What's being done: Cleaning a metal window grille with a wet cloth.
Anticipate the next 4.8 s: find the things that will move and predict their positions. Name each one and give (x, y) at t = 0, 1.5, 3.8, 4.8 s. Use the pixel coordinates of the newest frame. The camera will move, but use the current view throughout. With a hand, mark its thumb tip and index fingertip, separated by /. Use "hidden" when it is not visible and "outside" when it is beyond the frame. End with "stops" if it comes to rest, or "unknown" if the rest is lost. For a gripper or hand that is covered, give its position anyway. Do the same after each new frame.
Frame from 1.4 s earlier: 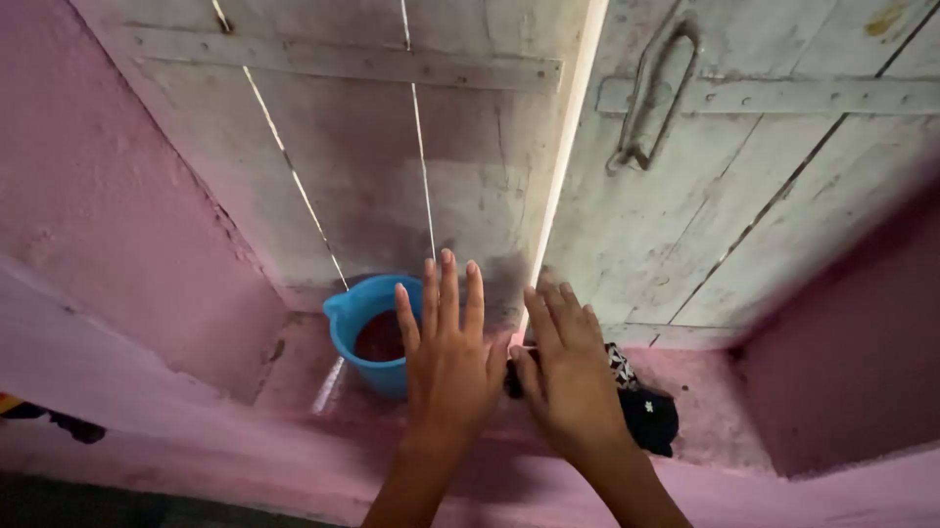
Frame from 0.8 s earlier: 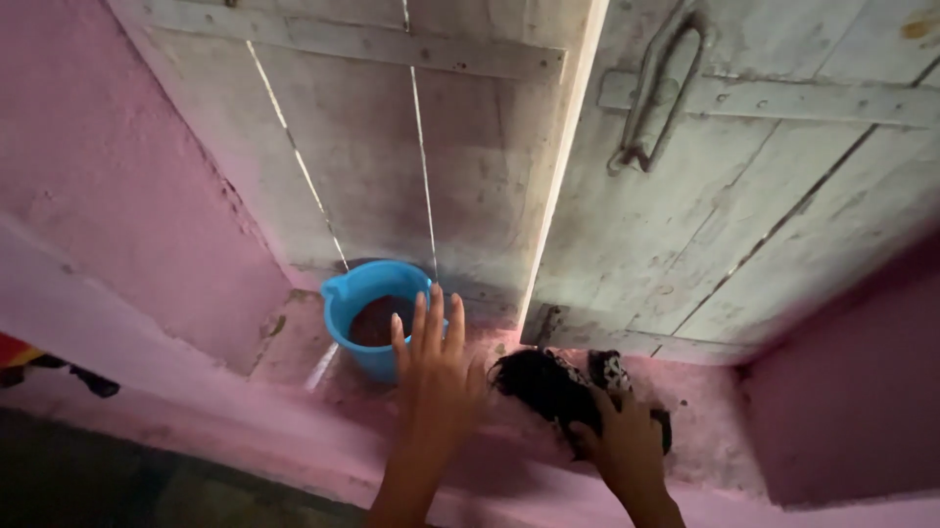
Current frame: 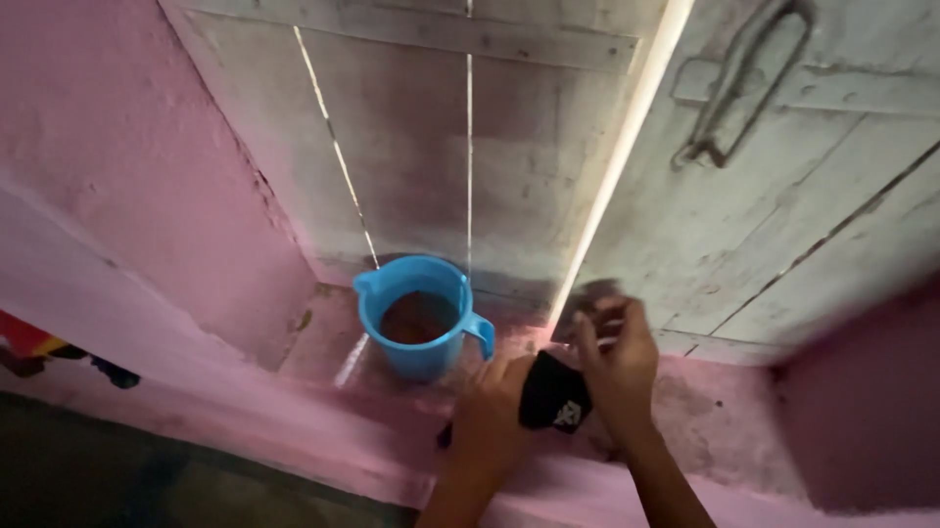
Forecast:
black cloth with white pattern: (549, 396) (489, 361) (529, 283) (529, 283)
white wooden shutter with handle: (749, 183) (654, 253) hidden (628, 143)
left hand: (543, 410)/(533, 361) (487, 378)/(484, 339) (813, 505)/(885, 398) (421, 256)/(438, 244)
right hand: (578, 316)/(598, 308) (477, 376)/(468, 338) unknown

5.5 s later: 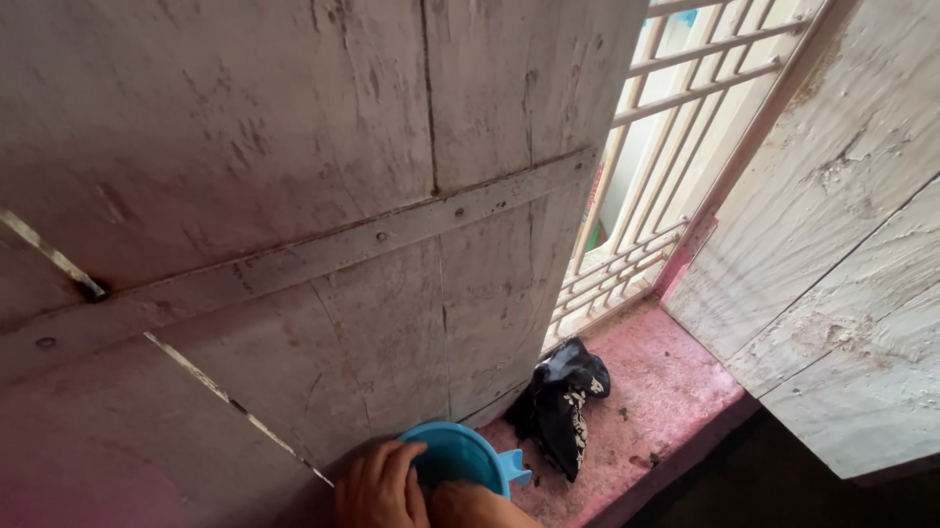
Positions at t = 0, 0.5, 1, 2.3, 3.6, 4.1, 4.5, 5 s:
red-orange cleaning cloth: hidden hidden hidden (648, 326) outside outside outside outside
left hand: (414, 475)/(423, 442) (397, 470)/(410, 447) (393, 475)/(405, 442) unknown

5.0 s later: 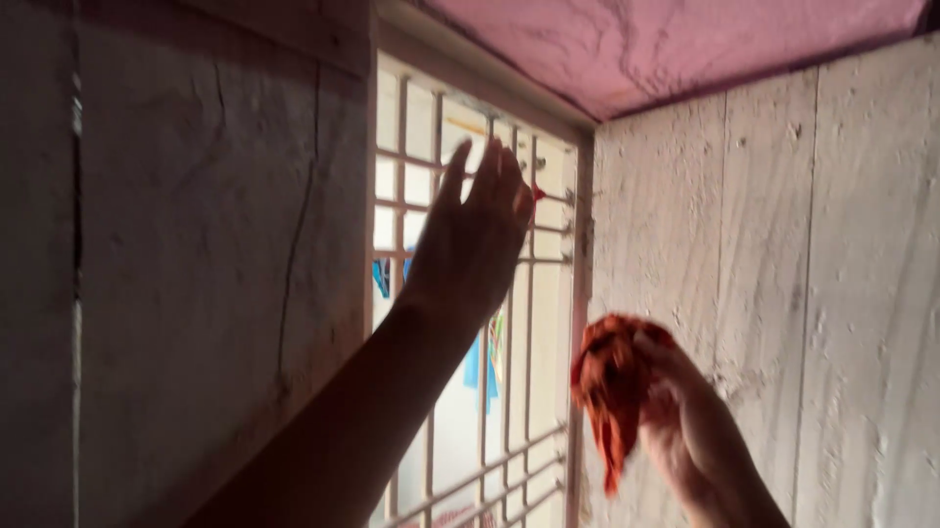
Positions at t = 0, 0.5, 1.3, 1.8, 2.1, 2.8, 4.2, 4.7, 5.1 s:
red-orange cleaning cloth: (614, 384) (450, 109) (527, 162) (453, 112) (519, 143) (523, 141) (464, 122) (501, 132) (546, 150)
left hand: (508, 237)/(511, 186) (437, 245)/(445, 145) (422, 222)/(432, 128) (421, 195)/(428, 105) (427, 208)/(428, 110) (427, 201)/(450, 107) (439, 206)/(460, 121) (448, 213)/(459, 124) (446, 215)/(459, 125)
right hand: (645, 346)/(628, 330) (456, 128)/(461, 107) (531, 157)/(517, 146) (478, 136)/(469, 106) (526, 152)/(513, 137) (528, 142)/(522, 141) (496, 155)/(482, 118) (520, 164)/(512, 135) (535, 178)/(540, 173)

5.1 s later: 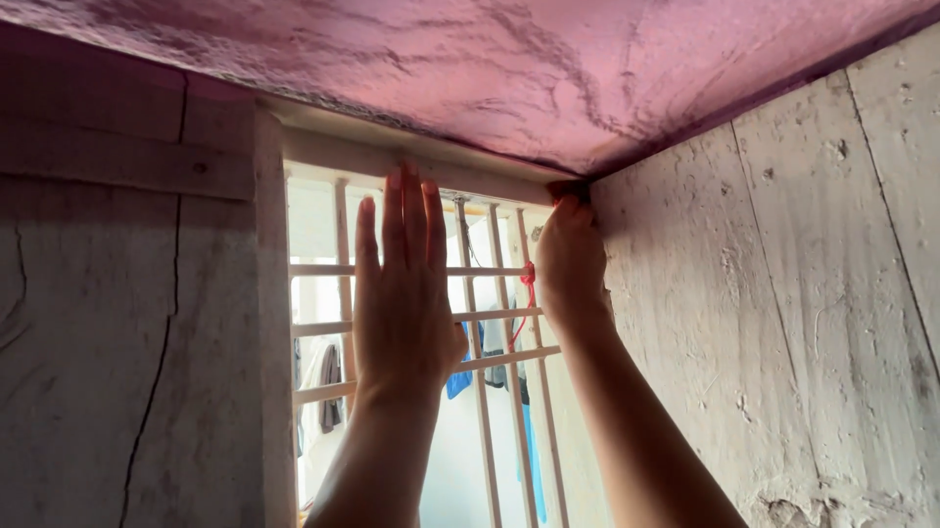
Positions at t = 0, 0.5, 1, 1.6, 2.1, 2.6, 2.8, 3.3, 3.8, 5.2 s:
red-orange cleaning cloth: (567, 192) (564, 214) (564, 266) (509, 183) (422, 189) (410, 167) (384, 151) (401, 167) (538, 190) (404, 219)
left hand: (428, 300)/(426, 183) (431, 306)/(430, 187) (410, 302)/(416, 184) (432, 312)/(370, 167) (398, 292)/(377, 182) (377, 291)/(357, 173) (369, 293)/(351, 177) (369, 299)/(350, 187) (405, 324)/(369, 189) (370, 286)/(355, 189)
right hand: (558, 228)/(563, 221) (555, 268)/(563, 215) (553, 305)/(581, 259) (517, 216)/(505, 183) (439, 196)/(422, 186) (423, 189)/(418, 172) (400, 203)/(377, 165) (405, 195)/(390, 183) (534, 212)/(530, 201) (421, 271)/(392, 233)

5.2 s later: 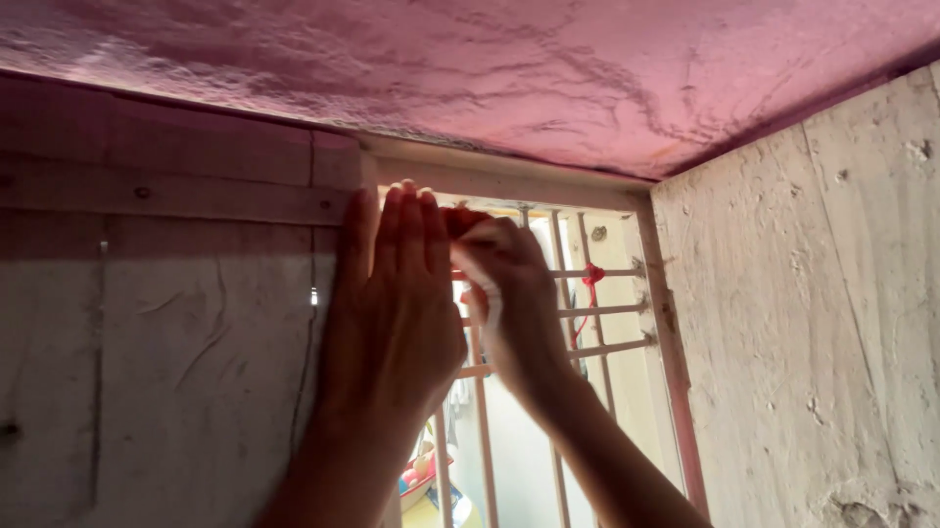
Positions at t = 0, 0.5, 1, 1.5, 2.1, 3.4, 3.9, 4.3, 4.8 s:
red-orange cleaning cloth: (463, 226) (454, 220) (446, 214) (448, 204) hidden (489, 226) (562, 210) (554, 262) (531, 223)
left hand: (432, 289)/(419, 199) (431, 249)/(409, 167) (432, 269)/(417, 185) (437, 283)/(427, 189) (414, 256)/(399, 155) (456, 281)/(455, 185) (480, 300)/(455, 250) (483, 307)/(460, 251) (482, 308)/(458, 267)
right hand: (479, 275)/(452, 239) (418, 268)/(416, 246) (439, 247)/(421, 223) (442, 227)/(424, 219) (431, 266)/(406, 243) (506, 241)/(472, 220) (572, 211)/(544, 204) (558, 255)/(537, 254) (522, 240)/(516, 230)

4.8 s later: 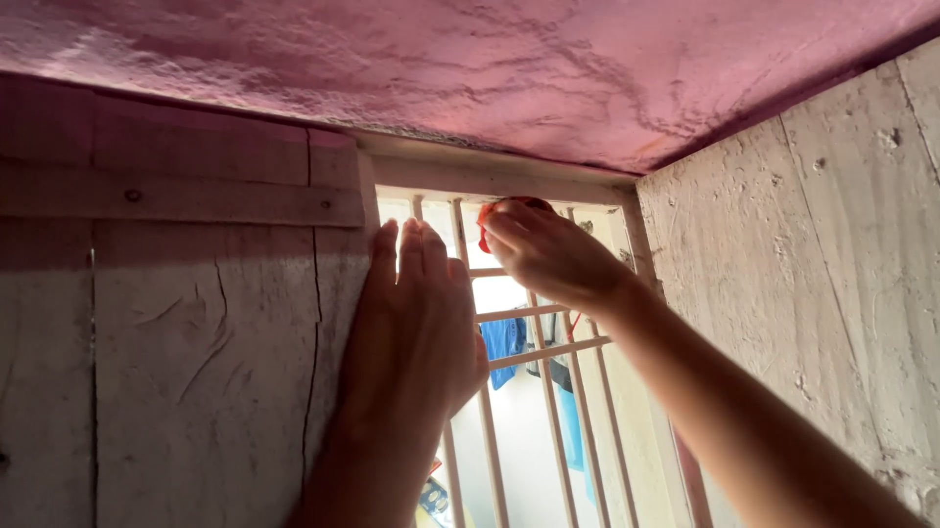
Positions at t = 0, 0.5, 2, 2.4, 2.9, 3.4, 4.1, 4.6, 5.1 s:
red-orange cleaning cloth: (502, 220) (529, 204) (586, 216) (559, 201) (546, 210) (622, 231) (566, 243) (594, 256) (612, 232)
left hand: (460, 307)/(433, 267) (468, 317)/(440, 253) (476, 313)/(452, 240) (469, 309)/(448, 240) (480, 340)/(469, 251) (486, 337)/(467, 260) (549, 363)/(513, 257) (527, 394)/(516, 255) (493, 376)/(521, 253)
right hand: (494, 237)/(488, 228) (521, 231)/(512, 212) (573, 219)/(568, 215) (565, 230)/(549, 213) (549, 236)/(549, 220) (614, 207)/(604, 213) (561, 246)/(556, 223) (593, 246)/(582, 233) (621, 235)/(619, 220)

